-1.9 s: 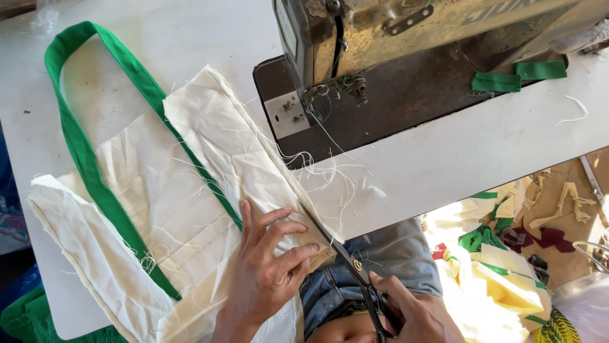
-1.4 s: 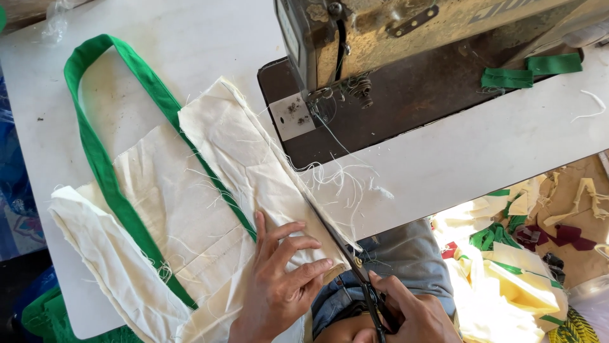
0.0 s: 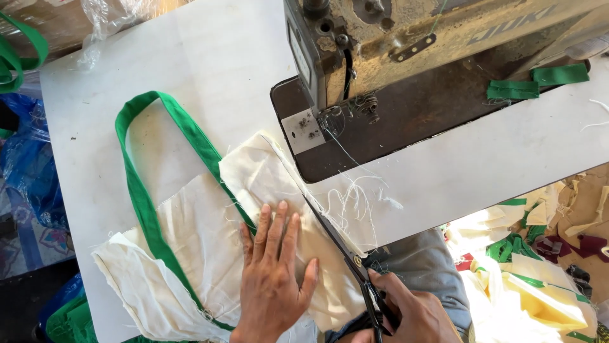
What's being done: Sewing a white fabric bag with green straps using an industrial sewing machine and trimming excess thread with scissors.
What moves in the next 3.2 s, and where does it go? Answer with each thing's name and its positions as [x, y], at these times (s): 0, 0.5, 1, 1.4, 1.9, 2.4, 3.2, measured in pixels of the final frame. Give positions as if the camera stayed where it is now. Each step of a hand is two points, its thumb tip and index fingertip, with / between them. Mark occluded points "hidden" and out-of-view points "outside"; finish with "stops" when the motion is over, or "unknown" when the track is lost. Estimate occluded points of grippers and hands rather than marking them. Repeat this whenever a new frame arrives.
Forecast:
black-handled tailor scissors: [359, 262] [356, 258] [355, 253] [355, 250] [373, 275] [457, 214] [456, 102]
cream gusseted bag piece with pocket and green strap: [228, 248] [230, 254] [234, 268] [245, 282] [192, 235] [159, 220] [159, 220]
tangle of white thread trimmings: [352, 202] [352, 202] [352, 202] [352, 202] [352, 202] [359, 227] hidden
left hand: [317, 260]/[297, 214] [297, 207]/[284, 169] [311, 224]/[288, 179] [323, 244]/[297, 198] [248, 178]/[225, 137] [367, 226]/[336, 165] [229, 316]/[212, 312]
right hand: [363, 327]/[370, 282] [348, 329]/[364, 279] [345, 331]/[369, 269] [340, 323]/[367, 268] [396, 321]/[392, 308] [464, 291]/[463, 242] [475, 164]/[465, 155]

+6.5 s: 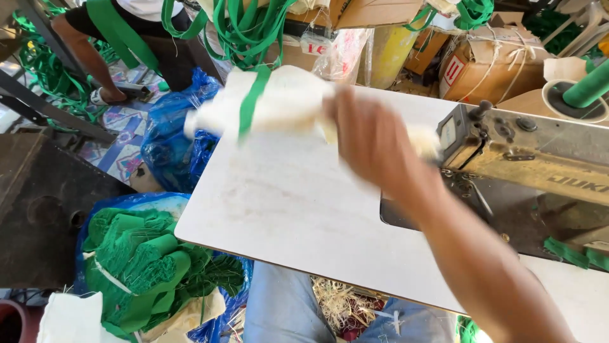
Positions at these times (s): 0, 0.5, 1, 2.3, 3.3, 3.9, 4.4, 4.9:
cream gusseted bag piece with pocket and green strap: hidden hidden [100, 258] [279, 206] [262, 218] [139, 263] [232, 188] [283, 224]
flat cream bag panel with green strap: [290, 107] [303, 163] [293, 209] [337, 203] stops
right hand: [318, 103]/[359, 128] [319, 201]/[315, 194] [295, 278]/[302, 251] [349, 226]/[351, 214] [308, 195]/[316, 199] [234, 332]/[229, 333] [315, 309]/[332, 301] [356, 308]/[358, 303]

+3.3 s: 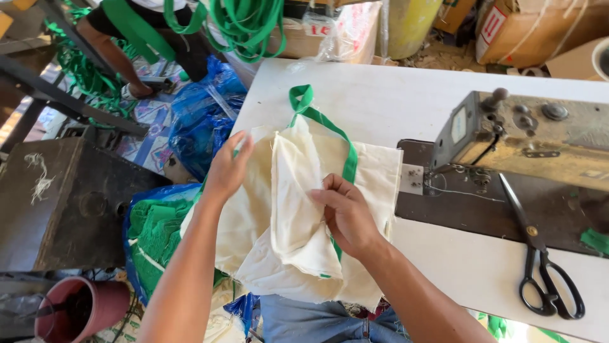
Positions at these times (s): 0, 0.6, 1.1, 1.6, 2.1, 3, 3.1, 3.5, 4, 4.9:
black-handled tailor scissors: [533, 235] [533, 235] [533, 235] [533, 235] [572, 218] [575, 212] stops
cream gusseted bag piece with pocket and green strap: [271, 214] [149, 272] [234, 199] [292, 218] [291, 242] [309, 229] [310, 231] [316, 227] [334, 199] [319, 219]
flat cream bag panel with green strap: [347, 195] [347, 195] [347, 195] [347, 195] [347, 195] [333, 168] [336, 168] [337, 172] [344, 174] [344, 178]
left hand: [257, 141]/[245, 132] [61, 207]/[64, 190] [370, 135]/[378, 93] [381, 171]/[375, 165] [402, 199]/[392, 187] [406, 205]/[396, 204] [409, 206]/[398, 205] [415, 208]/[401, 209] [425, 207]/[407, 212] [437, 211]/[411, 214]
right hand: [312, 193]/[321, 196] [228, 340]/[224, 341] [317, 308]/[336, 298] [367, 299]/[370, 294] [523, 227]/[530, 213] [406, 190]/[418, 200] [409, 194]/[423, 202] [423, 212]/[440, 211] [430, 218]/[444, 216] [432, 219]/[437, 218]

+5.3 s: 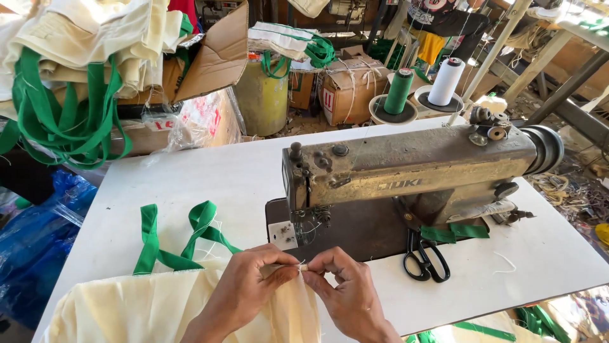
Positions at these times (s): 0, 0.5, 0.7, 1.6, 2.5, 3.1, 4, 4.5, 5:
cream gusseted bag piece with pocket and green strap: [181, 313] [178, 313] outside [166, 319] [162, 342] [171, 336] [191, 324] [196, 322] [212, 308]
flat cream bag panel with green strap: [209, 265] [208, 264] [191, 258] [147, 264] [143, 259] [164, 253] [220, 249] [220, 247] [228, 238]
left hand: [298, 270]/[300, 266] [295, 271]/[291, 274] [269, 255]/[268, 254] [241, 244]/[240, 249] [231, 233]/[231, 237] [258, 220]/[257, 225] [305, 245]/[301, 248] [298, 240]/[295, 237] [296, 232]/[293, 227]
right hand: [304, 274]/[313, 274] [303, 278]/[309, 273] [299, 308]/[308, 290] outside/[296, 312] [288, 339]/outside [295, 337]/outside [314, 248]/[313, 238] [306, 240]/[315, 239] [304, 225]/[317, 221]

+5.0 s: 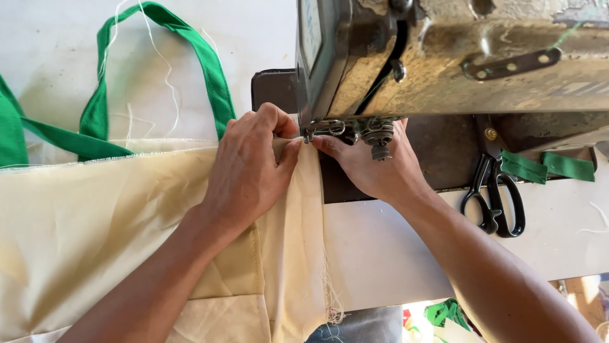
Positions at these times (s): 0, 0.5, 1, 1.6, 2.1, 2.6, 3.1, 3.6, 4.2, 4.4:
cream gusseted bag piece with pocket and green strap: [152, 257] [148, 270] [130, 282] [130, 287] [129, 277] [130, 276] [117, 297] [85, 273] [67, 328] [58, 334]
flat cream bag panel with green strap: [171, 146] [160, 148] [144, 149] [144, 149] [146, 148] [153, 150] outside stops
left hand: [297, 141]/[293, 133] [296, 155]/[292, 146] [312, 195]/[308, 164] [311, 192]/[312, 162] [307, 187]/[312, 158] [310, 189]/[313, 166] [310, 224]/[295, 154] [212, 196]/[193, 124] outside outside
right hand: [312, 132]/[333, 125] [304, 134]/[331, 103] [327, 186]/[328, 127] unknown

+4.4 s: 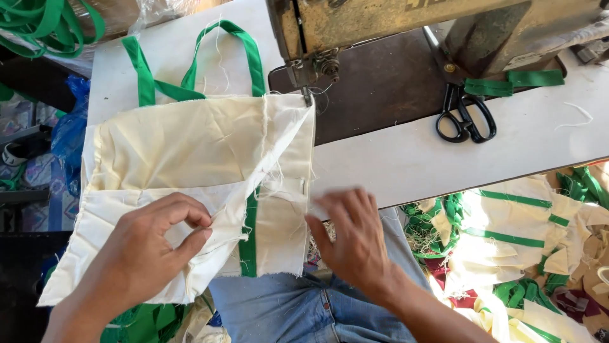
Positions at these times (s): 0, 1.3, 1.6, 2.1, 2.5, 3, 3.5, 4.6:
black-handled tailor scissors: [452, 75] [452, 75] [452, 75] [452, 75] [452, 75] [452, 75] [452, 75] [461, 94]
loose frayed white threads: [273, 181] [324, 150] [325, 162] [333, 161] [333, 161] [333, 161] [346, 158] [359, 156]
left hand: [210, 233]/[209, 233] [235, 248]/[233, 251] [225, 243]/[222, 246] [226, 246]/[224, 250] [215, 238]/[212, 242] [232, 247]/[229, 252] [259, 260]/[256, 262] [321, 146]/[321, 146]
right hand: [301, 219]/[315, 198] [305, 199]/[323, 168] [375, 153]/[385, 149] [448, 158]/[454, 161] [281, 225]/[293, 225] [431, 189]/[437, 161] [358, 164]/[367, 173] [484, 127]/[475, 96]

